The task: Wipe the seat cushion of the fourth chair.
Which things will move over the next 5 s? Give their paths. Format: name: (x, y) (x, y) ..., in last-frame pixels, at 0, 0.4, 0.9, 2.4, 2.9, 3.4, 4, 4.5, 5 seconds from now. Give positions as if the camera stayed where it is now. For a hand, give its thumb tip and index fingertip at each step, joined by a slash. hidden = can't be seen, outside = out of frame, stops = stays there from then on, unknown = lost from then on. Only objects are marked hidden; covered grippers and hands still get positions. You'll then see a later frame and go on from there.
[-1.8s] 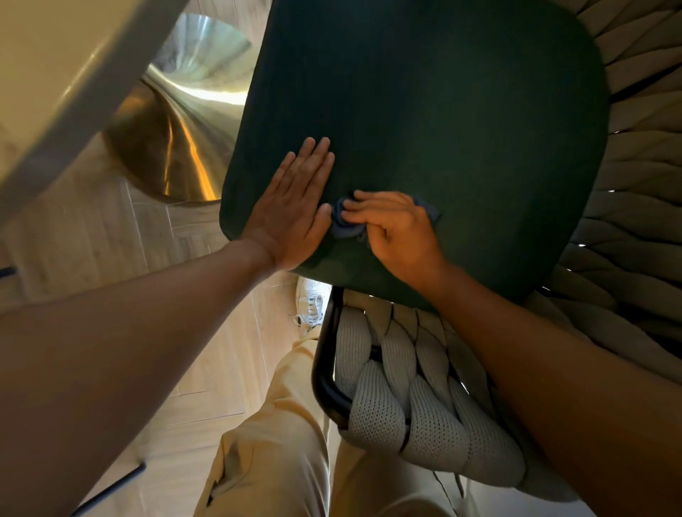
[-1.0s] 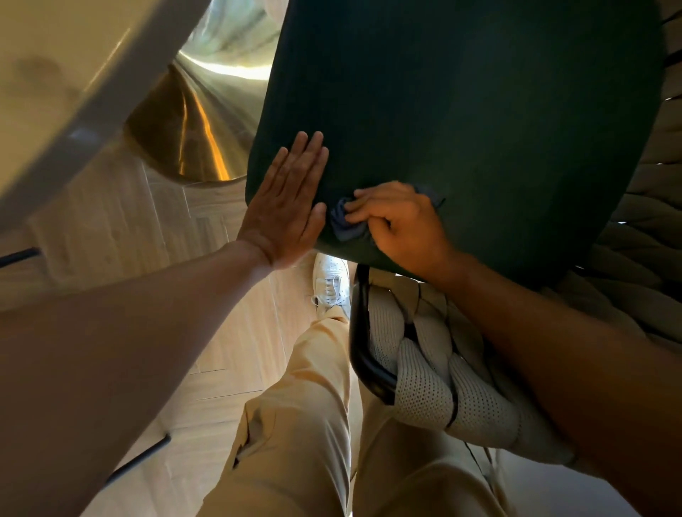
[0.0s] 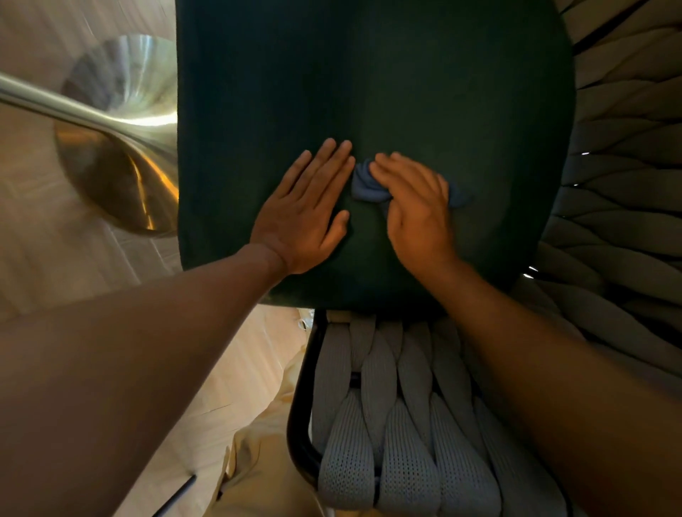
blue cloth: (375, 183) (370, 245) (396, 129) (437, 214) (519, 151) (510, 180) (442, 281) (427, 276) (386, 166)
left hand: (343, 208)/(343, 153) (337, 208)/(344, 150) (358, 175)/(359, 118) (392, 204)/(414, 152) (417, 223)/(450, 169) (422, 224)/(450, 173) (397, 238)/(423, 186) (369, 272)/(392, 225) (278, 245)/(256, 193)
right hand: (397, 187)/(380, 164) (395, 230)/(369, 224) (422, 147)/(402, 120) (452, 234)/(440, 216) (539, 171)/(532, 133) (517, 217)/(515, 181) (449, 267)/(456, 277) (424, 274)/(447, 269) (385, 184)/(400, 152)

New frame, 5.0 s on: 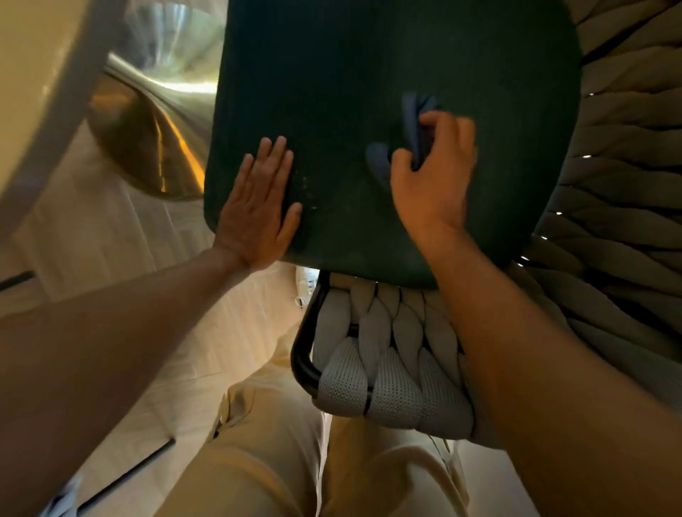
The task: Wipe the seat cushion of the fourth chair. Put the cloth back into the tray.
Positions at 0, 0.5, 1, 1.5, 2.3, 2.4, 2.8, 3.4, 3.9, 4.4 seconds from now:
blue cloth: (405, 136) (299, 186) (284, 253) (394, 314) hidden hidden hidden hidden hidden hidden
left hand: (296, 201)/(283, 150) (281, 200)/(277, 157) (247, 238)/(262, 224) (375, 320)/(371, 222) unknown
right hand: (402, 153)/(419, 126) (312, 218)/(303, 191) (300, 255)/(296, 222) (412, 260)/(404, 243) unknown

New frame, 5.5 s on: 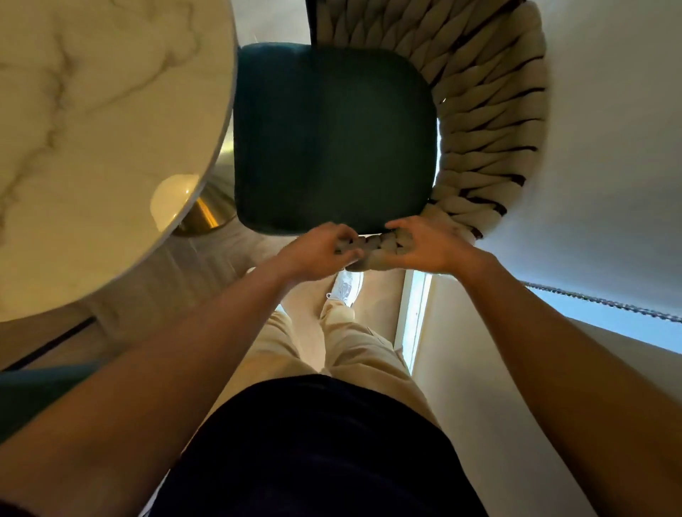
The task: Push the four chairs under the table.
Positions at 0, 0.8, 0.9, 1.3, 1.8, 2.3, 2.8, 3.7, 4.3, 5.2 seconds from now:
green chair with woven back: (346, 141) (329, 119) (327, 121) (327, 137) (324, 138) (324, 136) (292, 134) stops
left hand: (362, 254)/(357, 238) (317, 245)/(323, 223) (318, 254)/(325, 228) (315, 270)/(327, 242) (312, 274)/(321, 245) (318, 270)/(326, 242) (300, 281)/(283, 247) outside outside outside
right hand: (379, 258)/(384, 231) (376, 239)/(365, 226) (377, 244)/(368, 232) (377, 263)/(371, 258) (369, 265)/(365, 252) (376, 262)/(369, 249) (324, 279)/(317, 249) outside outside outside

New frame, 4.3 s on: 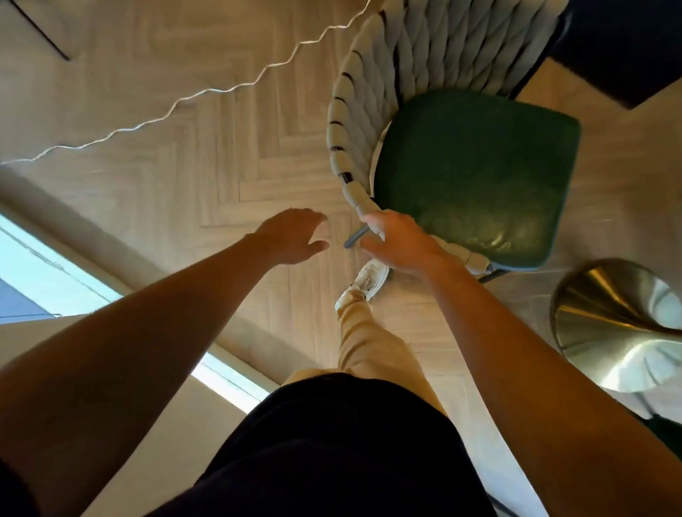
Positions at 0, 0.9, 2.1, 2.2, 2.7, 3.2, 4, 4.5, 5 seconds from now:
green chair with woven back: (474, 176) (474, 176) (471, 185) (473, 182) (483, 180) (524, 214) (581, 248) (593, 264) (593, 264)
left hand: (326, 243)/(323, 214) (357, 83)/(364, 81) (345, 75)/(359, 103) (346, 73)/(357, 99) (383, 32)/(391, 57) (446, 67)/(458, 91) (509, 120)/(527, 142) (515, 110)/(540, 131) (603, 15)/(620, 29)
right hand: (361, 242)/(362, 217) (370, 112)/(381, 108) (334, 112)/(343, 119) (339, 110)/(343, 115) (363, 66)/(370, 75) (426, 97)/(432, 105) (498, 158)/(508, 165) (520, 128)/(530, 159) (609, 31)/(607, 70)

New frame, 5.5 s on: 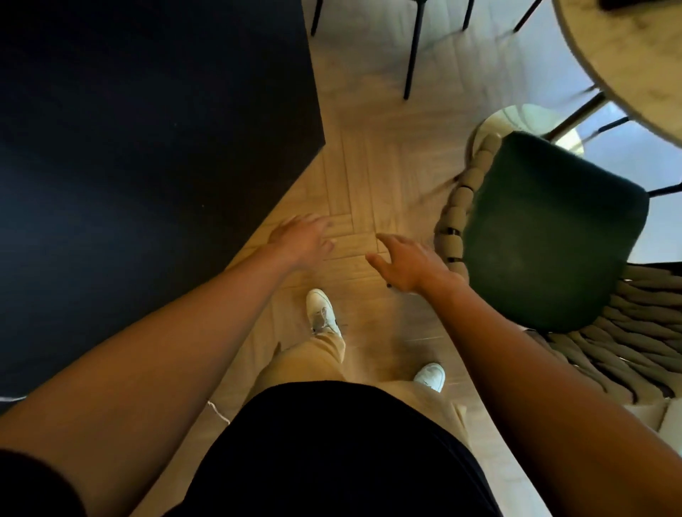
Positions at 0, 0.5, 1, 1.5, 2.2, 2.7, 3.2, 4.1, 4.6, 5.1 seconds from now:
left hand: (336, 237)/(332, 217) (306, 182)/(304, 159) (350, 69)/(343, 53) outside outside outside outside outside outside outside
right hand: (367, 253)/(379, 231) (326, 182)/(342, 167) (369, 63)/(383, 58) outside outside outside outside outside outside outside

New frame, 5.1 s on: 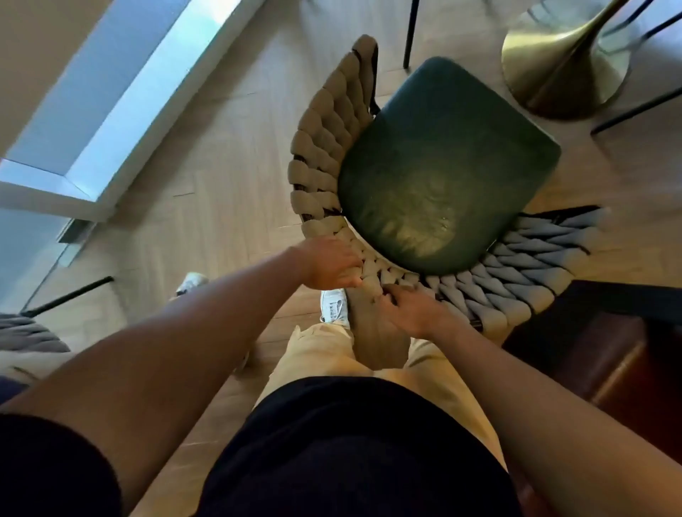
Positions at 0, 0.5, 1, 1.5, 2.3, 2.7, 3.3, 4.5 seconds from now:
green chair with woven back: (442, 168) (446, 169) (492, 151) (551, 116) (580, 85) (577, 89) (588, 80) (588, 80)
left hand: (362, 279)/(359, 266) (348, 263)/(369, 262) (430, 243)/(451, 241) (511, 188)/(529, 184) (530, 148)/(550, 145) (531, 164)/(556, 152) (550, 140)/(549, 108) outside
right hand: (374, 291)/(380, 290) (378, 301)/(391, 294) (472, 275)/(476, 270) (552, 222)/(551, 215) (585, 176)/(584, 175) (576, 196)/(575, 187) (588, 140)/(576, 129) outside

